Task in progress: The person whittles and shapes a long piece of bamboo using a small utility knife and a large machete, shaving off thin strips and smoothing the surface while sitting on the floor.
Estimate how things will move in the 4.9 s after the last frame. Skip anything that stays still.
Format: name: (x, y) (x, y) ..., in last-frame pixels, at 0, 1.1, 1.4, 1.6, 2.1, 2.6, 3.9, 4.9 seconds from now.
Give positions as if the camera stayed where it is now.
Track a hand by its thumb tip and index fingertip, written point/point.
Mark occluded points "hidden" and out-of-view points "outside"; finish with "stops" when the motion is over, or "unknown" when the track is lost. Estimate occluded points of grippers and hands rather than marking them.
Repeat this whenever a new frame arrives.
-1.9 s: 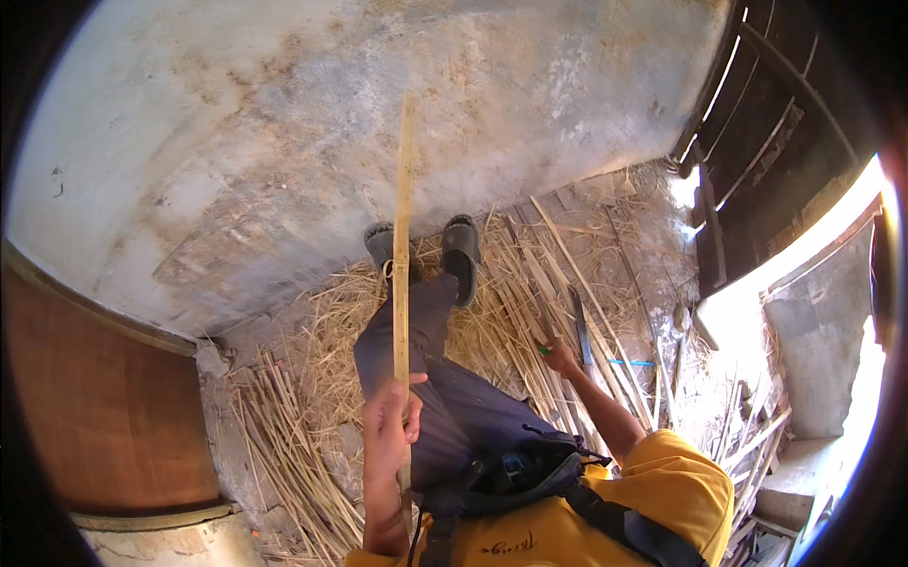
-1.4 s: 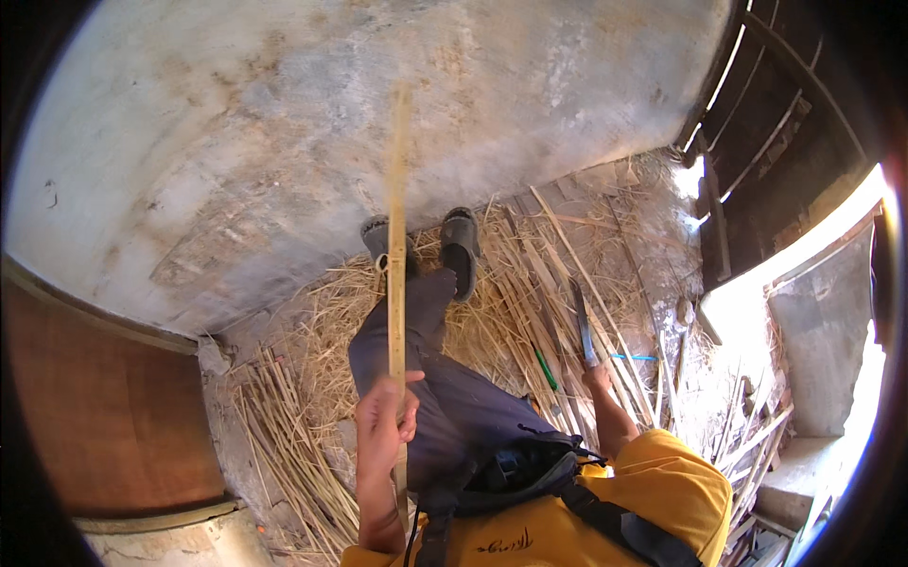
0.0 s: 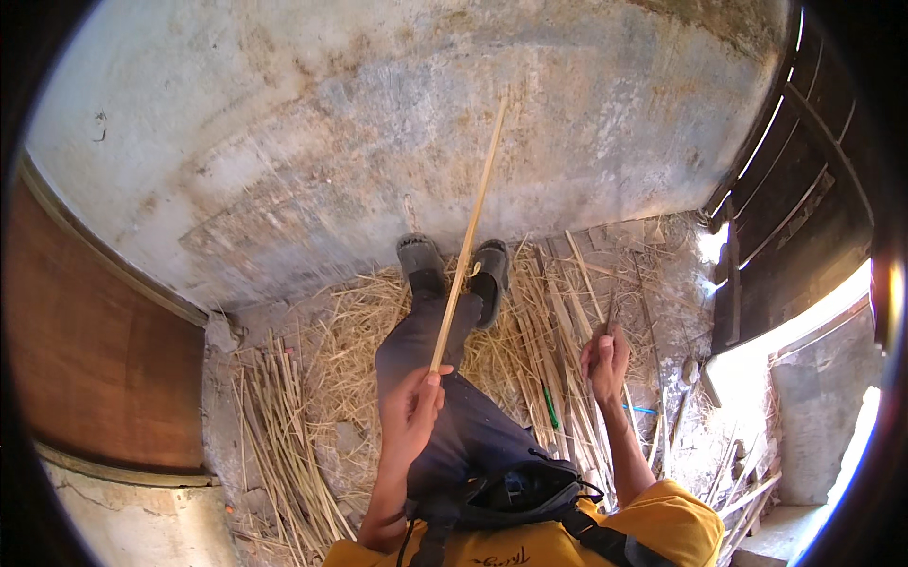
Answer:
long bamboo strip: (463, 269) (464, 299) (459, 300) (464, 304) (455, 300) (467, 306) (483, 325) (400, 248)
large machete: (609, 318) (393, 320) (398, 300) (412, 263) (395, 319) (385, 369) (560, 194) (451, 175)
left hand: (436, 377)/(448, 370) (431, 406)/(435, 391) (425, 405)/(427, 388) (431, 415)/(436, 400) (422, 411)/(442, 426) (449, 412)/(443, 410) (442, 424)/(461, 431) (405, 370)/(416, 386)
right hand: (611, 329)/(595, 346) (477, 365)/(501, 336) (475, 355)/(503, 333) (488, 327)/(510, 313) (480, 373)/(507, 345) (478, 398)/(499, 364) (499, 284)/(530, 286) (495, 268)/(511, 258)

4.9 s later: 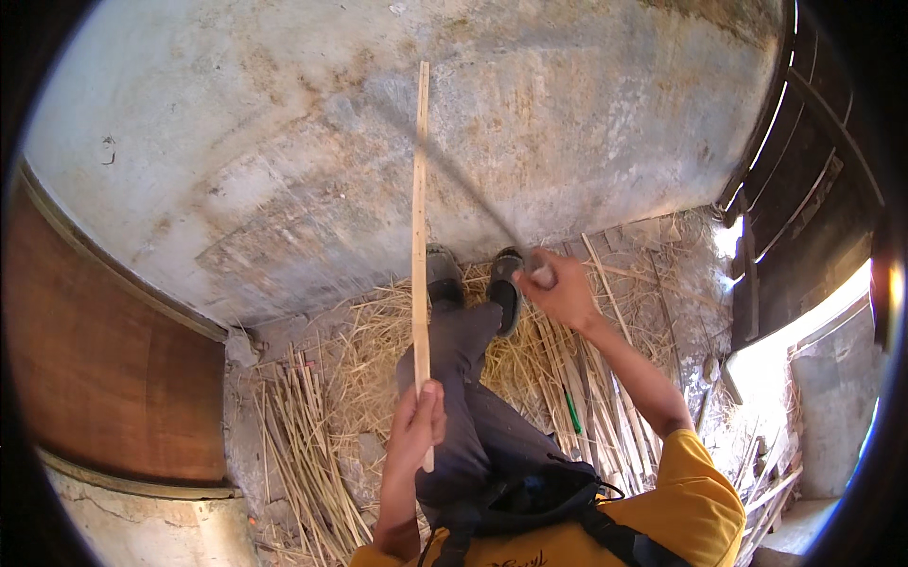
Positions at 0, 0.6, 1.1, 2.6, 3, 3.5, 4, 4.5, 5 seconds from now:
long bamboo strip: (418, 262) (428, 247) (434, 245) (430, 242) stops
large machete: (465, 187) (392, 360) (396, 298) (381, 340) (383, 253) (377, 244) (379, 204) (375, 196) (369, 206)
left hand: (428, 383)/(439, 398) (446, 382)/(456, 390) (450, 380)/(460, 384) (450, 380)/(458, 383) (450, 381)/(459, 383) (449, 380)/(457, 382) stops
right hand: (514, 278)/(529, 268) (489, 354)/(477, 331) (481, 320)/(483, 303) (475, 330)/(478, 325) (471, 271)/(476, 267) (465, 244)/(469, 242) (464, 202)/(465, 201) (461, 190)/(460, 186) (456, 216)/(455, 210)

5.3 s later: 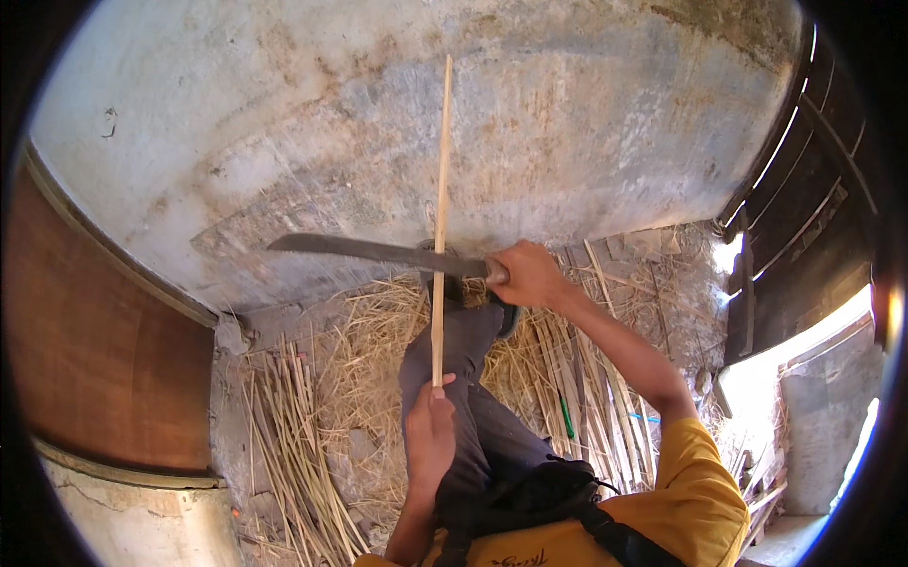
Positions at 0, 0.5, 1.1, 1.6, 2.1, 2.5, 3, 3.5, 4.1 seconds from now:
large machete: (394, 254) (375, 365) (371, 351) (377, 286) (371, 273) (373, 222) (358, 246) (378, 189) (377, 185)
right hand: (494, 281)/(502, 274) (478, 373)/(475, 358) (472, 364)/(472, 350) (470, 322)/(472, 315) (465, 301)/(469, 299) (464, 262)/(471, 256) (454, 273)/(463, 266) (469, 233)/(475, 234) (465, 229)/(465, 228)

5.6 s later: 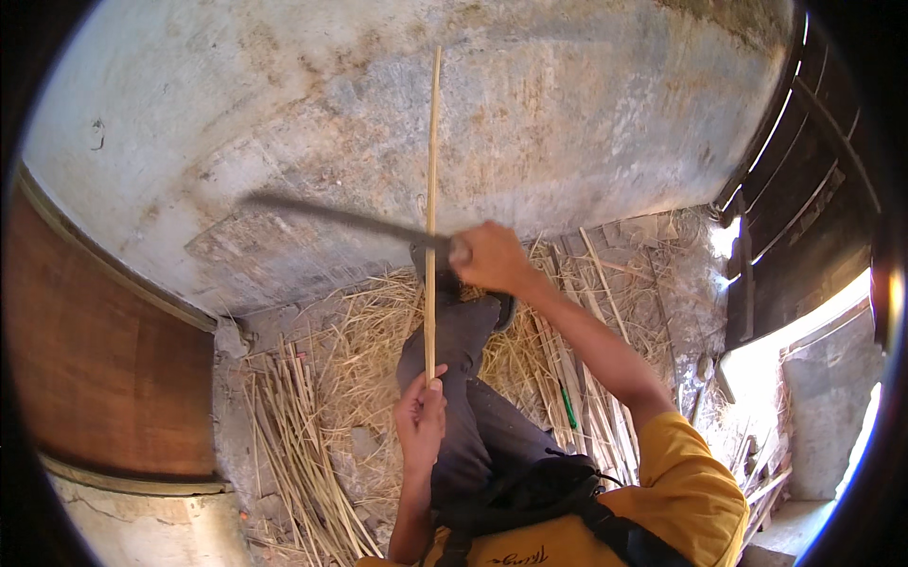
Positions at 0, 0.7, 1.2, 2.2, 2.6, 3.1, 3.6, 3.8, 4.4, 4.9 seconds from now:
large machete: (363, 223) (377, 146) (385, 137) (370, 267) (374, 371) (376, 364) (372, 354) (367, 325) (379, 280) (367, 323)
left hand: (436, 381)/(443, 369) (434, 380)/(444, 370) (437, 382)/(444, 369) (448, 382)/(443, 369) (442, 390)/(440, 370) (447, 396)/(433, 370) (447, 394)/(435, 369) stops
right hand: (459, 258)/(460, 254) (455, 203)/(464, 204) (462, 189)/(462, 189) (477, 283)/(477, 276) (480, 380)/(481, 367) (480, 368)/(480, 354) (475, 362)/(471, 349) (467, 345)/(468, 334) (468, 321)/(475, 315) (463, 353)/(467, 346)

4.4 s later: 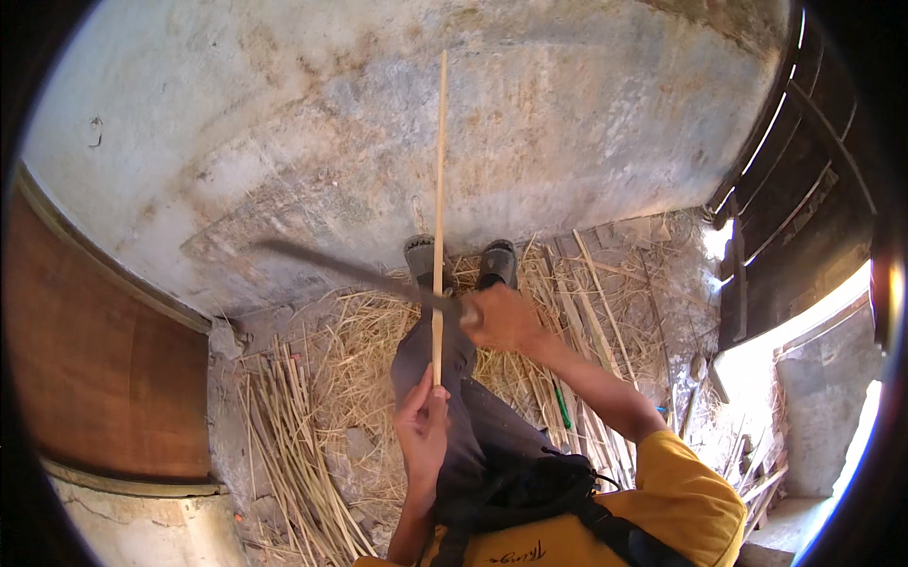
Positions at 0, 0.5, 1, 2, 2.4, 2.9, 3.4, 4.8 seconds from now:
long bamboo strip: (438, 231) (437, 232) (436, 231) (435, 229) (436, 227) (441, 222) (443, 227) (442, 275)
large machete: (376, 279) (365, 322) (365, 320) (368, 258) (384, 143) (386, 138) (387, 145) (530, 199)
left hand: (440, 392)/(431, 367) (437, 391)/(430, 367) (436, 390)/(429, 367) (436, 390)/(429, 367) (436, 389)/(429, 365) (440, 387)/(431, 363) (446, 388)/(430, 364) (421, 428)/(410, 412)
right hand: (465, 320)/(471, 314) (460, 352)/(463, 346) (461, 334)/(465, 329) (465, 262)/(468, 258) (464, 190)/(467, 188) (467, 161)/(464, 158) (475, 165)/(475, 163) (545, 282)/(549, 279)

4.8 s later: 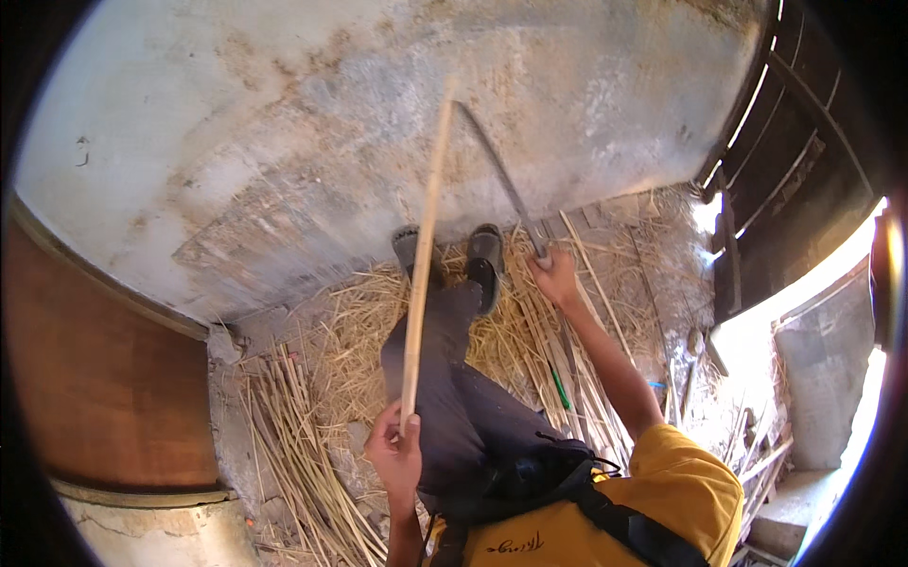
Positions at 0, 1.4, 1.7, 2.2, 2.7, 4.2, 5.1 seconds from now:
long bamboo strip: (421, 262) (493, 239) (473, 232) (463, 215) (477, 217) (490, 216) (487, 260)
large machete: (506, 181) (591, 364) stops
green utility knife: (560, 390) (560, 390) (560, 373) (594, 296) (502, 348) (513, 311) (554, 197)
left hand: (413, 416)/(400, 401) (448, 396)/(465, 380) (446, 393)/(460, 377) (441, 381)/(447, 357) (454, 392)/(445, 365) (455, 406)/(442, 378) (446, 438)/(437, 419)
right hand: (527, 262)/(532, 259) (558, 392)/(564, 383) (560, 389)/(566, 389) (594, 323)/(595, 321) (508, 363)/(505, 331) (511, 331)/(512, 298) (554, 207)/(557, 195)

